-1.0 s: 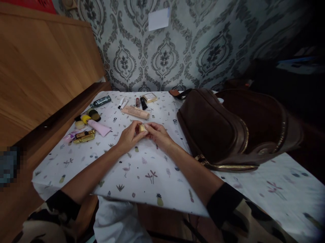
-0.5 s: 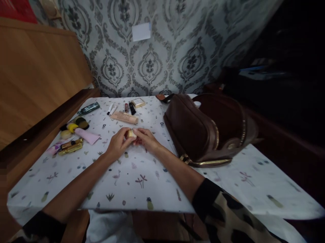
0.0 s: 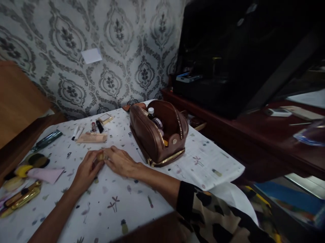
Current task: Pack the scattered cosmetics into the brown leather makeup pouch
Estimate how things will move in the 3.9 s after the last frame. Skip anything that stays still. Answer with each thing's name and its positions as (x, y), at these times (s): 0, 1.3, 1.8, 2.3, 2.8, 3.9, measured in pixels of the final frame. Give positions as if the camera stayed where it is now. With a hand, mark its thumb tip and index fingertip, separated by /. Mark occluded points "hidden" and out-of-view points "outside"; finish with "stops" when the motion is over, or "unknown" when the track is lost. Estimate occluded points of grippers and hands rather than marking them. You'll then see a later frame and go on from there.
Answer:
small jar with cream-gold lid: (101, 156) (103, 156) (105, 155) (107, 154) (106, 152) (149, 123)
brown leather makeup pouch: (158, 132) (160, 133) (161, 131) (162, 129) (162, 128) (164, 137)
right hand: (103, 161)/(102, 154) (145, 169)/(141, 160) unknown

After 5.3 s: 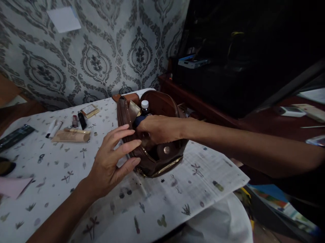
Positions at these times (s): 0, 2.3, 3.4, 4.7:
green jar with dark lid: outside outside (26, 155) (70, 151)
brown leather makeup pouch: (152, 138) (151, 134) (123, 151) (123, 151)
left hand: (136, 155)/(142, 144) (141, 159)/(145, 129) (51, 145)/(51, 135) unknown

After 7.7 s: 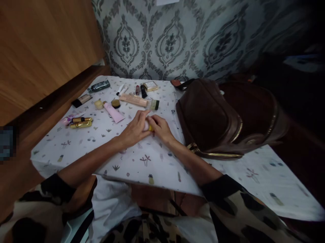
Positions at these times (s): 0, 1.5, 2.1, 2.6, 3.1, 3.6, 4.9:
pale jar with yellow lid: (149, 126) (151, 123) (152, 121) (152, 124) (151, 123) hidden (254, 128)
left hand: (151, 132)/(151, 113) (152, 117)/(148, 119) (154, 121)/(149, 117) (155, 130)/(150, 116) (151, 129)/(150, 112) (159, 151)/(167, 140) (214, 128)/(251, 126)
right hand: (146, 117)/(146, 125) (156, 115)/(153, 123) (155, 112)/(153, 120) (154, 112)/(154, 124) (147, 121)/(146, 119) (160, 130)/(155, 132) (244, 131)/(237, 124)

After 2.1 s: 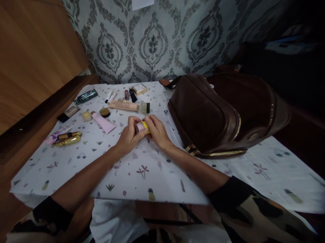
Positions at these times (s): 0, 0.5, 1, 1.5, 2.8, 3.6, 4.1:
pale jar with yellow lid: (143, 127) (144, 130) (142, 128) hidden (252, 121) (243, 125) (237, 127)
left hand: (145, 126)/(139, 123) (147, 135)/(140, 122) (144, 135)/(140, 117) (154, 160)/(161, 146) (209, 128)/(249, 121) (207, 131)/(235, 125) (204, 132)/(235, 125)
right hand: (144, 117)/(144, 125) (143, 117)/(146, 129) (138, 128)/(137, 125) (152, 136)/(148, 139) (242, 127)/(233, 119) (217, 134)/(222, 142) (242, 114)/(230, 111)

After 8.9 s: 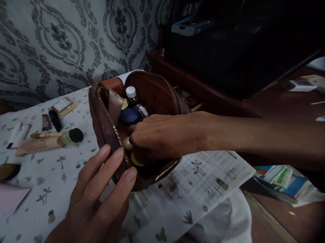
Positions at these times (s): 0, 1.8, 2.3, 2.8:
left hand: (119, 181)/(134, 176) (122, 184)/(137, 171) (119, 178)/(137, 168) (120, 180)/(134, 173)

